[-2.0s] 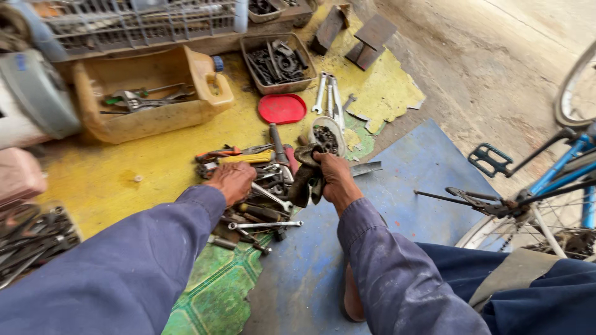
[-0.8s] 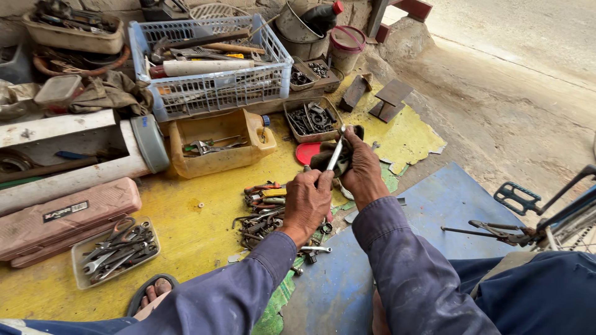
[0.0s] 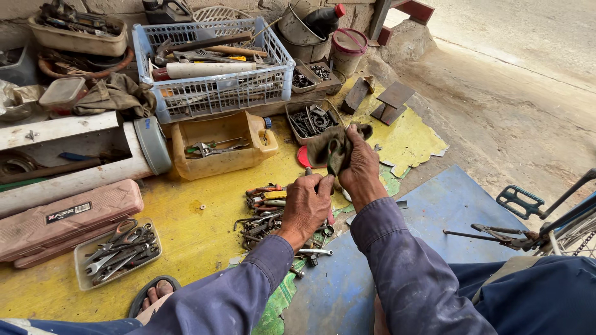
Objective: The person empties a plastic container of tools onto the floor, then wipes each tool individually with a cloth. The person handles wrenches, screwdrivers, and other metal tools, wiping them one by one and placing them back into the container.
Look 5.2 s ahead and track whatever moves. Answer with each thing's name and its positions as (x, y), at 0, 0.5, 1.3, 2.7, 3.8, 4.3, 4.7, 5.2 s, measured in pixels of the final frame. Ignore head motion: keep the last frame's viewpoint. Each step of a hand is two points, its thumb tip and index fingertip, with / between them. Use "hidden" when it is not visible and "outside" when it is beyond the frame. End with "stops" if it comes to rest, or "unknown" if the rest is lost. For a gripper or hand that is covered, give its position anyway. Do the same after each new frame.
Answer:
dark olive rag: (331, 149) (314, 160) (289, 189) (268, 202) (265, 204) (278, 199) stops
silver combination wrench: (327, 174) (307, 165) (273, 150) (236, 156) (240, 165) (217, 141) (222, 152) (222, 152)
left hand: (333, 177)/(328, 198) (325, 179)/(328, 201) (278, 147)/(277, 160) (240, 155)/(247, 164) (237, 161)/(243, 166) (210, 141)/(214, 143) (215, 144)/(214, 144) (215, 158)/(214, 159)
right hand: (355, 125)/(349, 129) (353, 127)/(333, 141) (283, 162)/(286, 173) (263, 171)/(260, 186) (265, 176)/(263, 191) (282, 173)/(279, 189) stops

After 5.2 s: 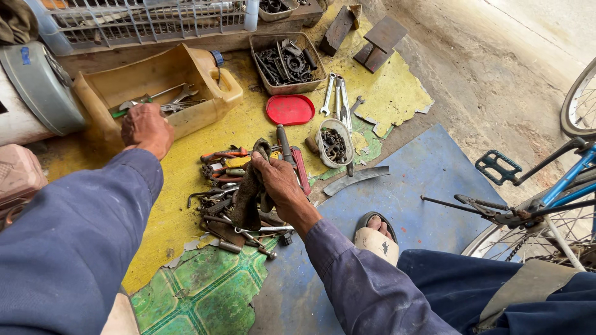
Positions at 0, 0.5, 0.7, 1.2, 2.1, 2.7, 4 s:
dark olive rag: (250, 189) (264, 180) (271, 183) (259, 187) (266, 183) (264, 181) (270, 197)
left hand: (159, 118)/(158, 119) (151, 176)/(152, 164) (140, 193)/(142, 180) (142, 181)/(139, 173) (258, 149)/(259, 152) (248, 158)/(252, 159) (258, 161)/(258, 161)
right hand: (255, 154)/(253, 172) (281, 141)/(264, 158) (287, 143)/(275, 151) (268, 159)/(264, 163) (271, 145)/(269, 156) (267, 162)/(259, 165) (280, 161)/(267, 175)

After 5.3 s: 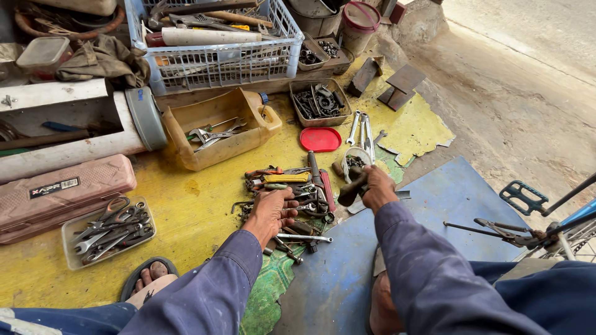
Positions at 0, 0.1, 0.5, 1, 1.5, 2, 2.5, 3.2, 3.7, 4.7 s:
dark olive rag: (353, 188) (350, 192) (305, 201) (302, 173) (326, 155) (395, 119) (381, 142) (360, 108) (349, 105) (419, 133)
left hand: (290, 190)/(291, 195) (290, 191)/(292, 196) (291, 193)/(291, 196) (274, 166)/(273, 182) (319, 119)/(328, 126) (392, 83)/(401, 86) (391, 114)/(390, 106) (358, 75)/(365, 71) (343, 67)/(351, 62) (434, 103)/(433, 89)
right hand: (364, 169)/(368, 174) (365, 171)/(367, 179) (318, 184)/(318, 188) (339, 147)/(320, 149) (322, 137)/(319, 132) outside outside outside outside outside

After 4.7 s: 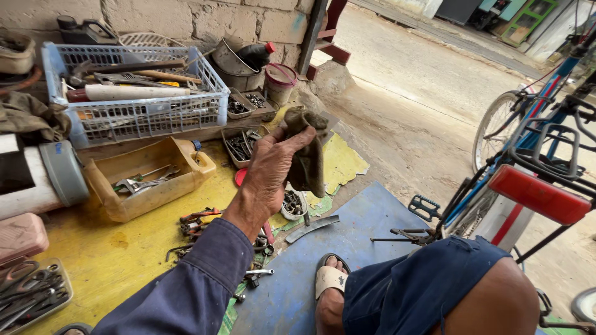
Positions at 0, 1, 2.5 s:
dark olive rag: (306, 152) (122, 164) outside
left hand: (310, 130)/(312, 121) (76, 122)/(70, 126) (510, 108)/(487, 123)
right hand: (483, 70)/(468, 79) (245, 66)/(242, 68) outside

